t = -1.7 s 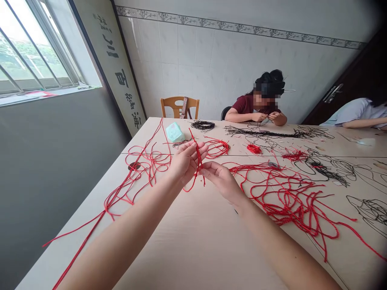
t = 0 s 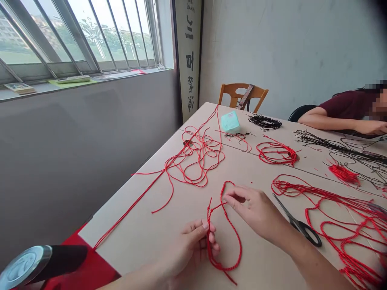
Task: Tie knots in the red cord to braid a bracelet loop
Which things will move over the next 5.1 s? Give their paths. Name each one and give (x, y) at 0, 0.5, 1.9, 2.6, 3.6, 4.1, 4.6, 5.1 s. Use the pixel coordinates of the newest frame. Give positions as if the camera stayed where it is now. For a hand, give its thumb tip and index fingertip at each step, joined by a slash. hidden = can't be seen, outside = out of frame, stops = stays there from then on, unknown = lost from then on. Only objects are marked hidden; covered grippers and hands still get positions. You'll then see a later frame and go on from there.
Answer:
red braided cord bracelet: (223, 230) (216, 230) (244, 236) (250, 242) (252, 248) (253, 226) (245, 217) (240, 209)
left hand: (209, 221)/(215, 232) (203, 223)/(209, 233) (253, 246)/(252, 255) (269, 257)/(261, 261) (269, 259)/(259, 255) (266, 230)/(258, 231) (246, 207)/(243, 213) (248, 208)/(246, 210)
right hand: (227, 195)/(228, 205) (198, 173)/(201, 174) (258, 237)/(249, 235) (267, 242)/(253, 242) (269, 245)/(259, 237) (259, 220)/(252, 218) (258, 231)/(244, 231) (233, 221)/(229, 208)

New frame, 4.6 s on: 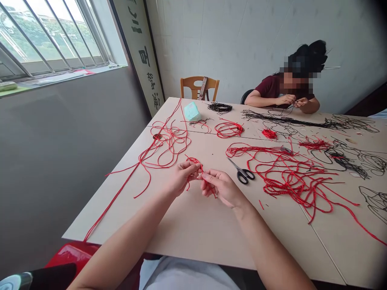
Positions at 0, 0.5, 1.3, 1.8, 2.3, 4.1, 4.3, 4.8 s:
right hand: (205, 174)/(200, 179) (193, 177)/(192, 171) (193, 175)/(192, 176) (191, 177)/(190, 180) (198, 173)/(189, 176) (193, 179)/(183, 183) (192, 180)/(186, 187) (197, 177)/(195, 185)

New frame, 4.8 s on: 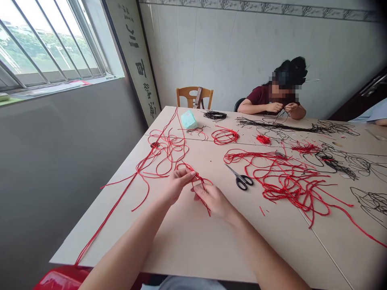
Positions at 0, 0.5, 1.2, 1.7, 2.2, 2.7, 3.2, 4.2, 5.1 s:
red braided cord bracelet: (197, 178) (199, 180) hidden hidden (196, 178) (198, 179) (198, 177) (192, 172) (200, 179)
right hand: (198, 185)/(196, 194) (204, 183)/(202, 184) (229, 162)/(211, 159) unknown

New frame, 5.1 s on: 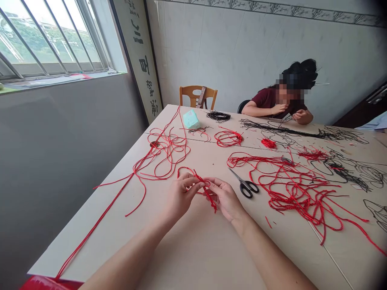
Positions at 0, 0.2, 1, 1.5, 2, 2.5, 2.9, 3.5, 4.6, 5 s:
red braided cord bracelet: (203, 185) (205, 187) (201, 185) (200, 183) (199, 181) (202, 189) (209, 193) (211, 195) (195, 180) (204, 184)
left hand: (204, 184)/(205, 188) (207, 187)/(208, 191) (201, 180)/(203, 184) (199, 178)/(201, 183) (197, 177)/(199, 180) (206, 185)/(203, 192) (210, 192)/(205, 200) (211, 194)/(207, 202) (198, 176)/(199, 181) (209, 183)/(207, 192)
right hand: (208, 182)/(204, 182) (211, 180)/(213, 179) (216, 176)/(215, 176) (209, 185)/(201, 183) (209, 185)/(201, 181) (206, 185)/(203, 185) (221, 174)/(220, 175) (228, 170)/(229, 173) (198, 192)/(198, 197) (211, 181)/(209, 184)

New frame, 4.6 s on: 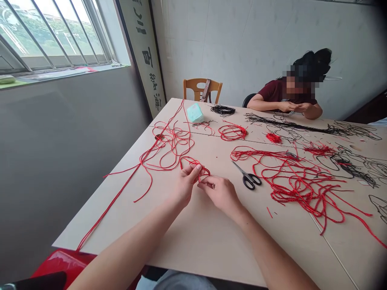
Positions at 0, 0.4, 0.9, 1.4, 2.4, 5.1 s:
red braided cord bracelet: (200, 170) (207, 173) (210, 177) (212, 175) (209, 175) (208, 174)
left hand: (202, 166)/(203, 171) (213, 173)/(211, 181) (218, 177)/(216, 184) (219, 178)/(217, 181) (213, 170)/(211, 175) unknown
right hand: (202, 182)/(202, 186) (215, 171)/(213, 174) (221, 169)/(221, 171) (225, 167)/(226, 171) (220, 163)/(222, 176) (204, 151)/(213, 159)

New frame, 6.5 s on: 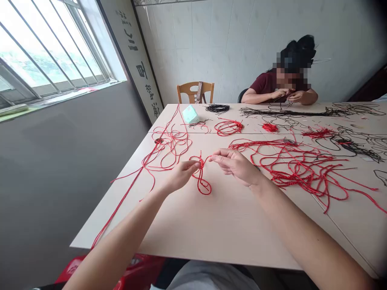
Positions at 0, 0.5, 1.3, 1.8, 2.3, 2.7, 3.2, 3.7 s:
red braided cord bracelet: (201, 171) (200, 172) (203, 171) (202, 171) (200, 158) (204, 162) (190, 164) (193, 166)
left hand: (201, 164)/(203, 168) (202, 168)/(199, 172) (196, 163)/(201, 170) (201, 166)/(200, 172) (204, 147)/(201, 151) (207, 153)/(205, 158) (193, 158)/(193, 160) (195, 159)/(197, 164)
right hand: (213, 156)/(211, 161) (212, 167)/(208, 162) (211, 169)/(212, 171) (209, 167)/(209, 171) (207, 151)/(207, 152) (210, 151)/(213, 159) (195, 170)/(194, 169) (199, 172)/(198, 173)

